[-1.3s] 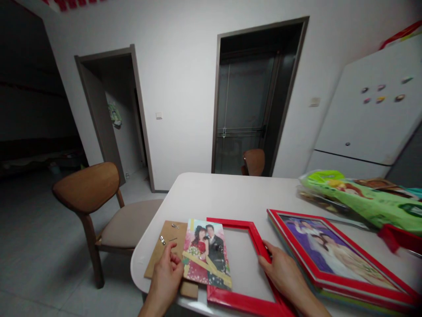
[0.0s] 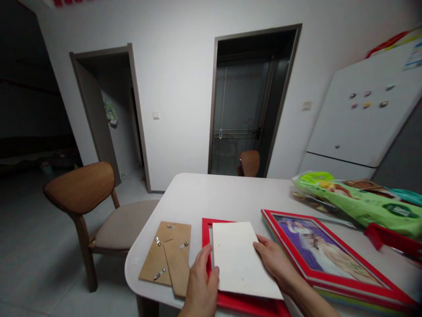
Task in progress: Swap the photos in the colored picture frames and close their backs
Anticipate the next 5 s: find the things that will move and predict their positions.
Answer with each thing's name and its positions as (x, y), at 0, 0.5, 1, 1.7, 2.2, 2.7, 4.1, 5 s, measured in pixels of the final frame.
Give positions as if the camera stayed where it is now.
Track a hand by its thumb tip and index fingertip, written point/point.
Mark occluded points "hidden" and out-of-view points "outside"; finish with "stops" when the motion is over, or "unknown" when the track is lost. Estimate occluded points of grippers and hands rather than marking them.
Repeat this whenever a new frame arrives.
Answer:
brown backing board with stand: (169, 254) (169, 254) (171, 253) (232, 258) (233, 257) (234, 257) stops
left hand: (215, 268)/(212, 245) (221, 294)/(224, 265) (154, 299)/(160, 263) (228, 300)/(225, 267) (229, 293)/(228, 266) (246, 312)/(232, 274) outside/(228, 293) outside/(226, 292)
right hand: (255, 243)/(242, 234) (244, 241)/(239, 236) (172, 290)/(174, 264) (256, 283)/(245, 262) (258, 282)/(249, 263) (258, 290)/(250, 267) (249, 315)/(233, 289) (216, 247)/(217, 254)

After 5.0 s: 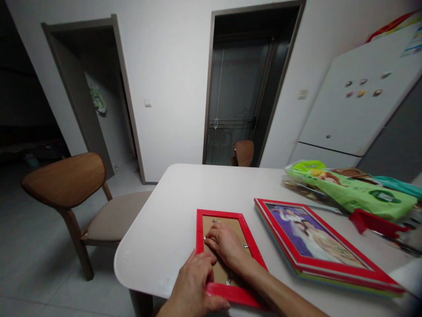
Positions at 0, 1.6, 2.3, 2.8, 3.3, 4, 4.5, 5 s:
red picture frame: (228, 253) (247, 236) (334, 233) (286, 220) (229, 197) (232, 196) (232, 196) (227, 198)
wedding couple photo: hidden hidden (331, 231) (286, 218) (229, 196) (233, 194) (233, 194) (226, 197)
brown backing board with stand: (228, 252) (239, 229) hidden hidden hidden hidden hidden hidden
red frame with purple photo: (309, 236) (309, 236) (309, 236) (280, 247) (228, 219) hidden hidden hidden
lime green picture frame: (330, 282) (330, 282) (330, 282) (283, 254) (229, 224) (234, 226) stops
left hand: (230, 315)/(217, 282) (244, 282)/(229, 268) (315, 259)/(298, 233) (266, 229)/(257, 222) (213, 207)/(206, 203) (243, 194)/(221, 175) (206, 185)/(225, 211) (222, 206)/(226, 225)
right hand: (209, 237)/(209, 244) (228, 248)/(224, 257) (345, 225)/(332, 218) (309, 224)/(294, 227) (246, 198)/(245, 192) (251, 200)/(251, 176) (248, 187)/(248, 216) (226, 215)/(227, 210)

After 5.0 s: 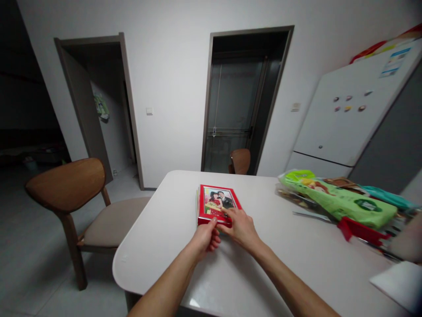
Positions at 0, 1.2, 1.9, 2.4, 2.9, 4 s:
red picture frame: (220, 203) (235, 282) (231, 273) (228, 273) stops
brown backing board with stand: hidden (237, 278) (231, 270) (226, 270) (223, 268) (227, 268)
left hand: (216, 211)/(219, 230) outside (213, 291)/(202, 253) (208, 286)/(201, 255) (208, 285)/(200, 256) (206, 280)/(201, 255)
right hand: (220, 220)/(221, 216) (262, 276)/(251, 259) (249, 260)/(243, 253) (217, 257)/(212, 257) (219, 239)/(217, 241) (234, 283)/(228, 267)

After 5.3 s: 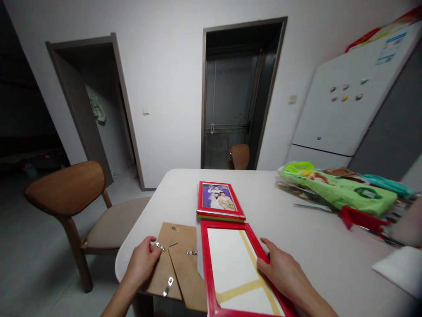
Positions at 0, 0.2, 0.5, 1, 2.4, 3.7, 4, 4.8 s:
red picture frame: (241, 269) (247, 269) (248, 266) (250, 268) (244, 264) stops
wedding couple photo: (237, 269) (243, 269) (241, 261) (208, 263) (213, 233) (246, 269) (239, 266) hidden
brown backing board with stand: (175, 261) (180, 261) (173, 258) (173, 258) (173, 258) (173, 258) (174, 255) (239, 265)
left hand: (161, 245)/(161, 241) (178, 249)/(176, 234) (271, 274)/(242, 230) (190, 250)/(181, 227) (211, 262)/(208, 240) outside/(241, 284) (187, 309)/(187, 262) outside/(234, 277)
right hand: (263, 256)/(260, 238) (266, 255)/(263, 235) (263, 246)/(264, 227) (270, 253)/(267, 241) (234, 242)/(226, 236) (256, 247)/(256, 246) (235, 255)/(232, 242) unknown

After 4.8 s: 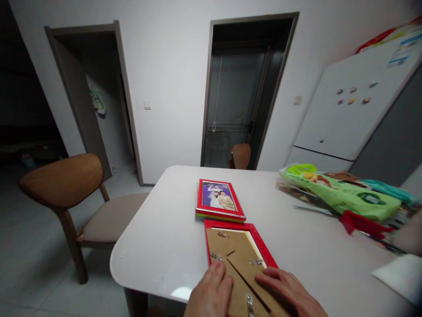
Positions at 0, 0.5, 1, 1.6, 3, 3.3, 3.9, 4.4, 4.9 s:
red picture frame: (241, 264) (241, 264) (242, 267) (242, 268) (238, 272) (239, 270) (234, 268) (236, 269) (239, 272)
left hand: outside/(231, 279) outside/(238, 281) outside/(237, 287) outside/(233, 303) outside/(233, 295) outside/(232, 306) outside/(226, 306) outside/(226, 311) outside/(254, 312)

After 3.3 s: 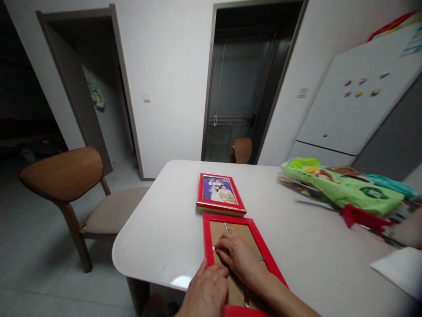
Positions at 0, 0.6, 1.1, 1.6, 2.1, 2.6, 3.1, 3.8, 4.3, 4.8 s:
red picture frame: (240, 262) (233, 259) (235, 260) (238, 263) (303, 255) (316, 245) (311, 247) stops
wedding couple photo: hidden hidden hidden hidden (307, 251) (314, 243) (311, 246) stops
red frame with purple photo: (220, 191) (220, 191) (220, 191) (220, 191) (220, 191) (220, 191) (219, 190) (246, 220) (233, 266) (229, 264)
left hand: outside/(232, 295) outside/(226, 295) outside/(226, 299) outside/(254, 301) (331, 292)/(291, 246) (321, 287)/(310, 257) unknown
right hand: (218, 247)/(216, 254) (257, 307)/(239, 306) (238, 288)/(234, 301) (280, 276)/(267, 260) (326, 269)/(310, 251) (339, 244)/(326, 238) (239, 214)/(236, 202) (264, 222)/(259, 205) (259, 260)/(248, 240) (253, 255)/(244, 241)

